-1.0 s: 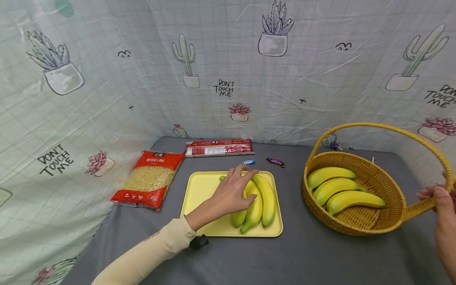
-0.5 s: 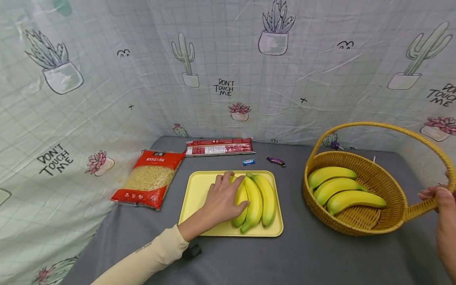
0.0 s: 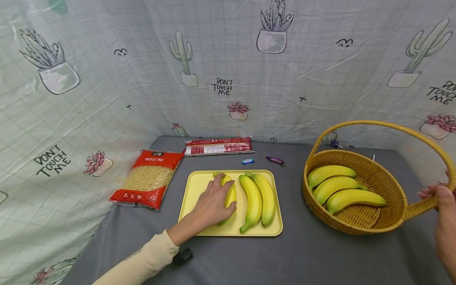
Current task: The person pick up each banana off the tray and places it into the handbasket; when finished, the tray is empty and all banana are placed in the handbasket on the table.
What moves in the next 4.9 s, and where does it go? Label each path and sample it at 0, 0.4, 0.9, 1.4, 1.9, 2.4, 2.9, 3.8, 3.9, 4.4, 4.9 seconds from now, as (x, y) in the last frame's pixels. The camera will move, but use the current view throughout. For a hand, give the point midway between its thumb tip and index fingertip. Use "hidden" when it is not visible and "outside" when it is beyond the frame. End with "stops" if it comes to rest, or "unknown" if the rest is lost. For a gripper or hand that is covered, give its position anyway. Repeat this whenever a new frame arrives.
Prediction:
yellow banana: (230, 197) (225, 196) (218, 197) (214, 196) (215, 197) (215, 196) (217, 195) (235, 187) (238, 185) (253, 183) (265, 182)
left hand: (233, 192) (227, 192) (222, 192) (216, 193) (218, 194) (217, 192) (220, 191) (237, 185) (241, 184) (255, 182) (267, 179)

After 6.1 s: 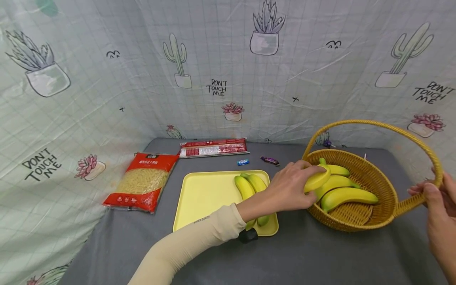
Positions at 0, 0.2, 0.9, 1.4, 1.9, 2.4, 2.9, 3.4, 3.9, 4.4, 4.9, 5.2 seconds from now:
yellow banana: (313, 182) (320, 181) (340, 177) (347, 186) (350, 212) stops
yellow banana: (247, 193) (247, 193) (247, 193) (247, 193) (247, 193) (247, 193) (247, 193) (247, 193) (247, 193) (250, 203) (240, 200) (233, 198)
left hand: (318, 182) (327, 180) (348, 179) (355, 188) (361, 194) (328, 185) (279, 173) (264, 179) (258, 190) (255, 199) (241, 197) (234, 196)

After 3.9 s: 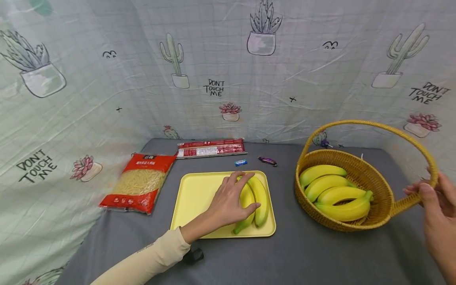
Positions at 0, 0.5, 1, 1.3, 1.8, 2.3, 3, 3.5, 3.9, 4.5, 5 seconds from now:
yellow banana: (247, 203) (247, 203) (237, 200) (230, 199) (224, 196) (222, 195) (225, 192) (233, 188) (246, 185) (266, 181) (284, 186)
left hand: (255, 190) (252, 199) (238, 198) (232, 197) (225, 194) (223, 193) (228, 191) (237, 187) (250, 183) (270, 181) (287, 186)

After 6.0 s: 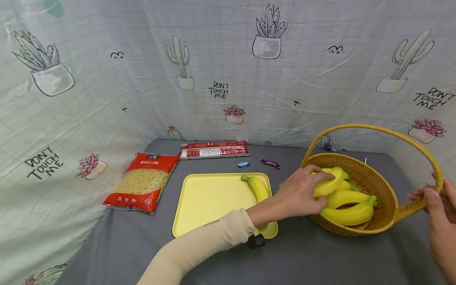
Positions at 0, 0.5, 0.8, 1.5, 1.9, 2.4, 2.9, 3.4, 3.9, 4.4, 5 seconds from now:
yellow banana: (323, 187) (337, 191) (347, 190) (351, 205) (346, 204) stops
yellow banana: (260, 193) (260, 193) (260, 193) (260, 193) (260, 193) (260, 193) (260, 193) (260, 193) (256, 199) (242, 199) (232, 197)
left hand: (328, 188) (343, 192) (352, 194) (351, 194) (332, 186) (299, 180) (277, 186) (272, 194) (259, 194) (242, 199) (234, 195)

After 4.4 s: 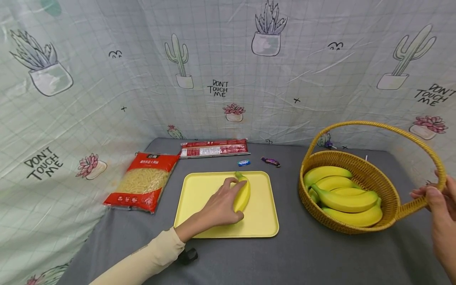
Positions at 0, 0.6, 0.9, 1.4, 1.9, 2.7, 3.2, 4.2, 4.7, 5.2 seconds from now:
yellow banana: (242, 198) (233, 196) (233, 195) (234, 195) (237, 193) (258, 184) (273, 183) (306, 181) (330, 175) (346, 171)
left hand: (243, 198) (234, 194) (235, 194) (236, 195) (240, 194) (261, 185) (275, 184) (310, 182) (334, 176) (350, 173)

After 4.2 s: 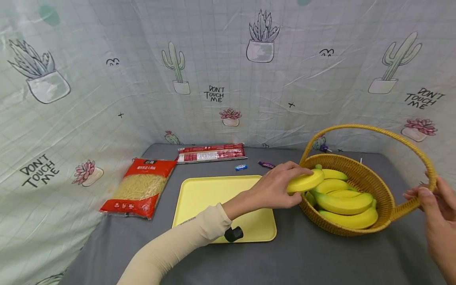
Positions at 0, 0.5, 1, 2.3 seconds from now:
yellow banana: (302, 184) (325, 177) (341, 173) (341, 184)
left hand: (305, 184) (328, 178) (344, 175) (339, 177)

